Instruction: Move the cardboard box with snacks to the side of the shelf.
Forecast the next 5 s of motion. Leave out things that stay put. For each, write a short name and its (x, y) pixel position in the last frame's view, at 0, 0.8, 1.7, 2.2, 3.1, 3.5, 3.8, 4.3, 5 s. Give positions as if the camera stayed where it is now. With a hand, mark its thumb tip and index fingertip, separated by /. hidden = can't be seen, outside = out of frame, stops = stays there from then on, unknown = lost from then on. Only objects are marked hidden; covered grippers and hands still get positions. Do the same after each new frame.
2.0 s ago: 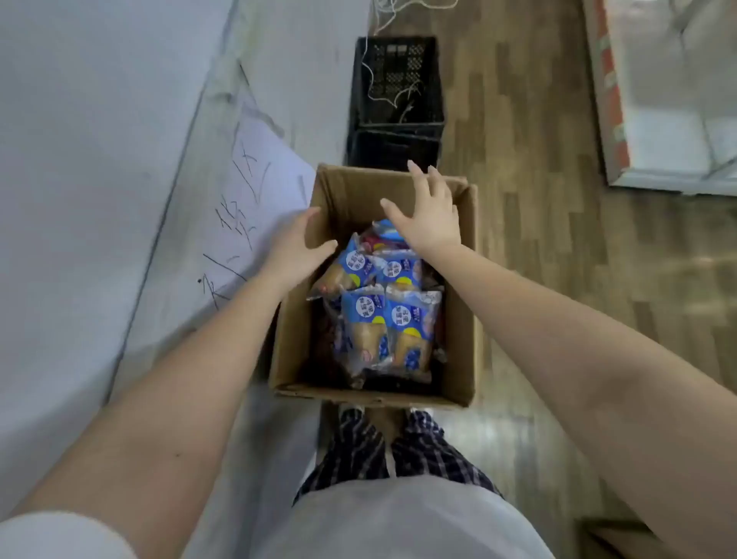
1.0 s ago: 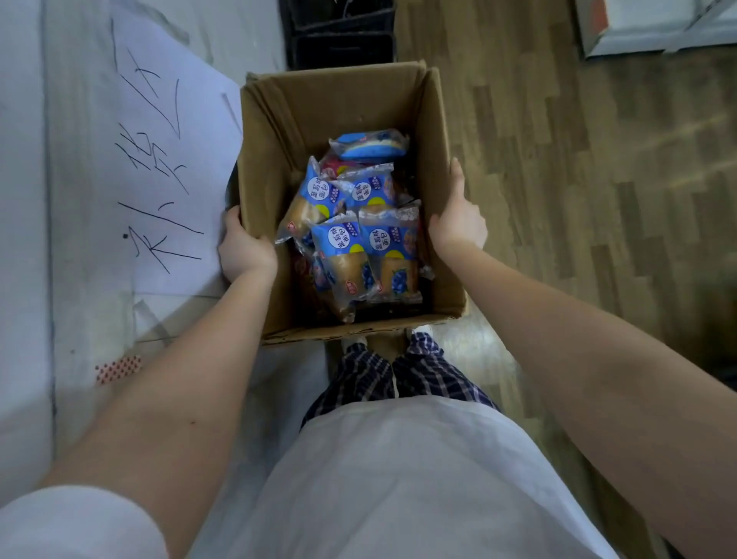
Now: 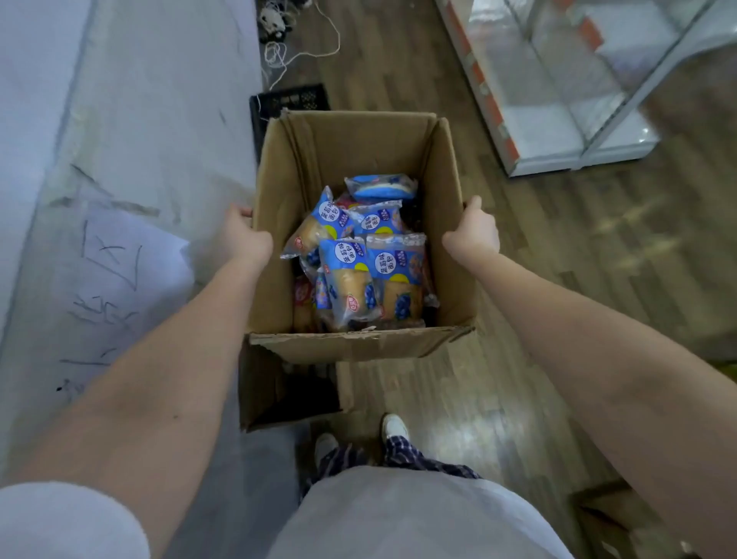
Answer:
open cardboard box: (362, 236) (645, 272) outside outside outside outside outside outside outside
left hand: (261, 235)/(252, 216) (587, 180)/(600, 162) outside outside unknown
right hand: (452, 235)/(468, 212) outside outside outside unknown

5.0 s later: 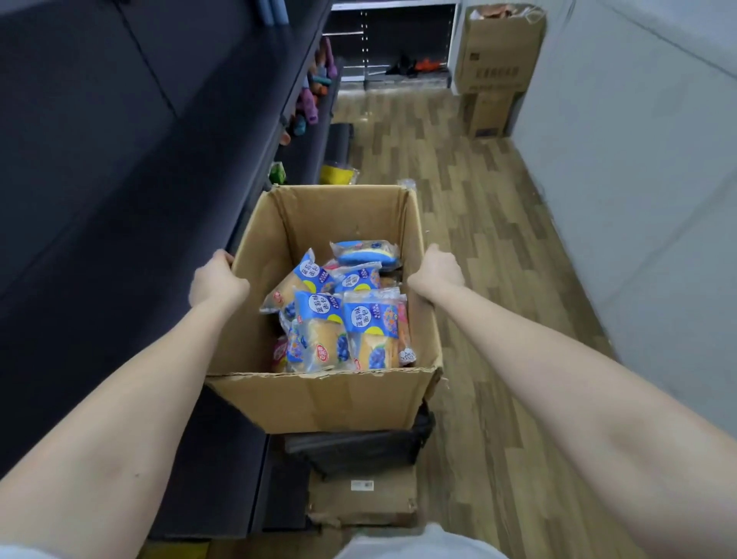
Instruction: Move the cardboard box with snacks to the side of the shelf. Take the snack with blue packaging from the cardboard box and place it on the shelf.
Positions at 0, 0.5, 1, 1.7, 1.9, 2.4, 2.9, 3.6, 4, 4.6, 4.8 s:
open cardboard box: (330, 309) (321, 309) (327, 309) (322, 334) stops
blue bread snack packet: (322, 331) (322, 331) (322, 331) (322, 331) (322, 331) (322, 331) (322, 331) (312, 352) (296, 343) (259, 312) (230, 302)
left hand: (238, 285)/(234, 268) (223, 275)/(217, 268) (223, 281)/(222, 282) (285, 232)/(253, 203) (300, 243)/(272, 221) (291, 280)/(258, 268) (281, 309)/(260, 311) (341, 345)/(277, 345) (319, 326)/(266, 324) (279, 278)/(245, 292) (256, 274)/(231, 286)
right hand: (419, 277)/(430, 260) (410, 279)/(420, 266) (409, 278)/(421, 263) (321, 209)/(326, 186) (317, 204)/(313, 179) (292, 237)/(274, 217) (274, 277)/(254, 279) (341, 318)/(288, 334) (317, 310)/(269, 325) (274, 268)/(225, 268) (248, 254)/(203, 235)

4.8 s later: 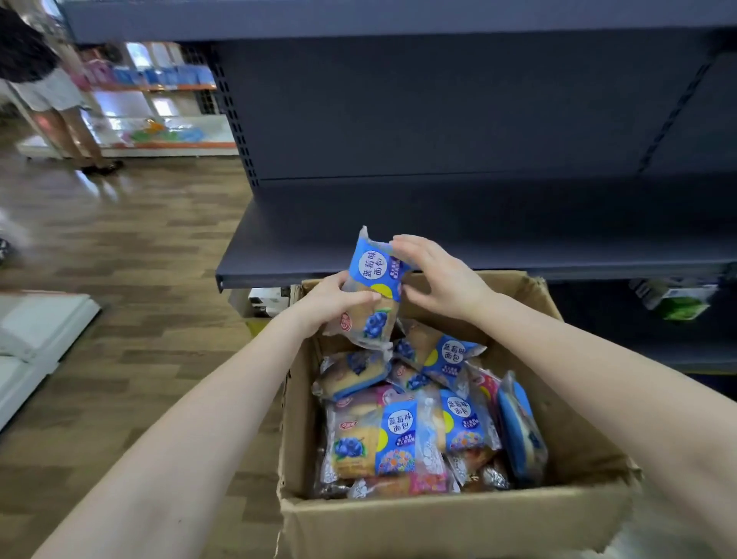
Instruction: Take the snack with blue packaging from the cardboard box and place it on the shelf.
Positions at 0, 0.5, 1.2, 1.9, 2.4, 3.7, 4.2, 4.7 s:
blue bread snack packet: (371, 290) (351, 248) (335, 293) (339, 256) (317, 223) (282, 177) stops
left hand: (384, 296)/(376, 284) (361, 252)/(351, 247) (345, 297)/(337, 284) (334, 239)/(316, 209) (261, 232)/(244, 220) (267, 243)/(261, 230) (268, 240)/(257, 226) (350, 238)/(353, 229)
right hand: (404, 284)/(393, 240) (360, 292)/(383, 228) (372, 288)/(363, 227) (368, 275)/(353, 219) (340, 246)/(339, 199) (294, 189)/(292, 160) (305, 188)/(314, 152) (369, 211)/(375, 210)

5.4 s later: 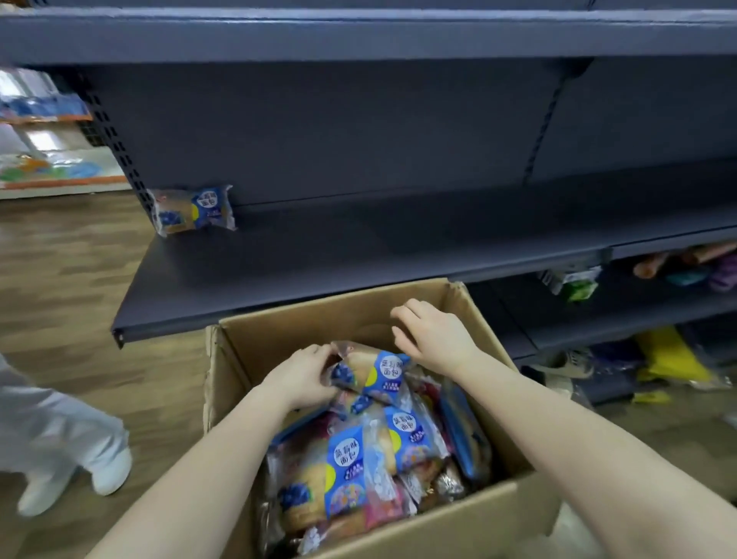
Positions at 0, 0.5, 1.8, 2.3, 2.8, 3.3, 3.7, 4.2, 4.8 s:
blue bread snack packet: (371, 371) (365, 367) (382, 329) (366, 233) (360, 242) (371, 261) (373, 260) (374, 240) (301, 258)
blue bread snack packet: (313, 406) (299, 403) (318, 373) (303, 303) (267, 266) (275, 279) (278, 277) (278, 273) (266, 286)
left hand: (339, 386)/(337, 350) (319, 418)/(307, 365) (340, 391)/(335, 341) (330, 305)/(324, 254) (292, 276)/(269, 234) (318, 285)/(293, 252) (329, 281)/(299, 247) (314, 268)/(289, 225) (297, 287)/(281, 226)
right hand: (395, 327)/(396, 317) (345, 390)/(348, 332) (374, 351)/(373, 300) (358, 248)/(368, 198) (354, 249)/(370, 216) (346, 273)/(365, 229) (344, 275)/(365, 224) (374, 260)/(385, 206) (301, 295)/(276, 236)

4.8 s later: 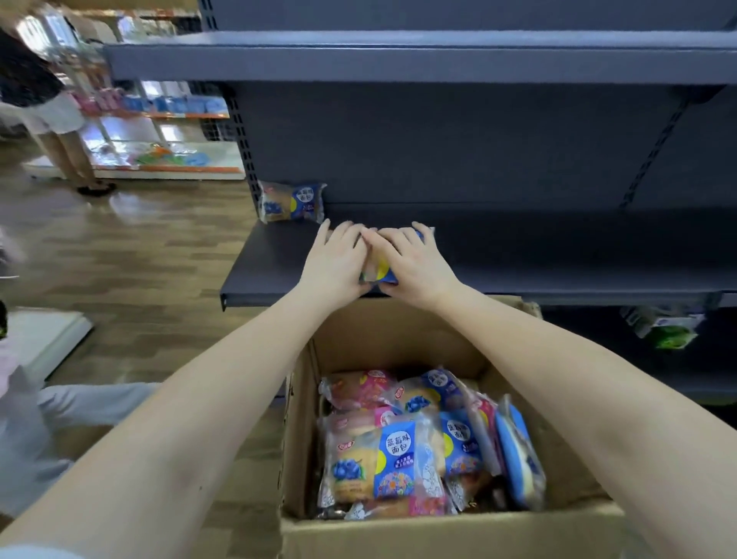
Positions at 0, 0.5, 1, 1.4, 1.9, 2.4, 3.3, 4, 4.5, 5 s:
blue bread snack packet: (386, 256) (323, 254) (297, 230) (292, 221) (287, 223) (294, 218) (290, 214) stops
blue bread snack packet: (351, 276) (341, 285) (348, 279) (356, 256) (369, 233) (370, 233) (358, 259) (341, 267) (328, 277) (288, 237)
left hand: (377, 282)/(372, 225) (308, 276)/(303, 241) (279, 250)/(275, 217) (284, 238)/(273, 215) (272, 226)/(281, 204) (288, 231)/(296, 196) (272, 258)/(248, 219) (311, 304)/(316, 237) (298, 311)/(287, 255) (243, 270)/(213, 242)
right hand: (379, 289)/(368, 233) (339, 268)/(341, 220) (355, 291)/(354, 242) (349, 268)/(368, 228) (366, 248)/(379, 219) (361, 247)/(379, 220) (344, 273)/(372, 245) (343, 292)/(330, 252) (333, 307)/(318, 262) (287, 253)/(280, 220)

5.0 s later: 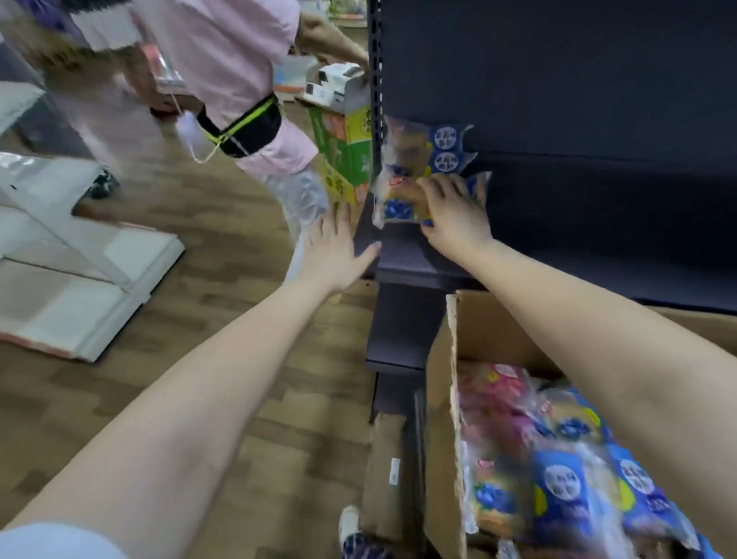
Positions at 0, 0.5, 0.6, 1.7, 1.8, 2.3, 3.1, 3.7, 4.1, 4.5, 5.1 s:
blue bread snack packet: (428, 198) (425, 197) (425, 194) (414, 201) stops
blue bread snack packet: (541, 490) (541, 490) (541, 490) (541, 490) (541, 490) (542, 494) (528, 466) (543, 395) (559, 313) (524, 244) (520, 246)
blue bread snack packet: (633, 490) (633, 490) (633, 490) (633, 490) (633, 490) (636, 489) (610, 457) (659, 379) (710, 269) (649, 251) (651, 244)
left hand: (376, 239)/(340, 198) (392, 231)/(367, 189) (388, 233)/(380, 187) (518, 279)/(509, 225) (568, 295)/(564, 258) (595, 531)/(568, 426) (554, 518)/(519, 412) (572, 419)/(547, 360) (589, 321)/(543, 268) (559, 244)/(498, 216) (549, 262)/(521, 201)
right hand: (426, 220)/(423, 176) (393, 229)/(401, 177) (388, 230)/(396, 180) (577, 281)/(572, 253) (626, 303)/(620, 274) (639, 514)/(605, 420) (626, 492)/(598, 434) (667, 419)/(684, 378) (691, 315)/outside (618, 277)/(695, 227) (619, 279)/(692, 225)

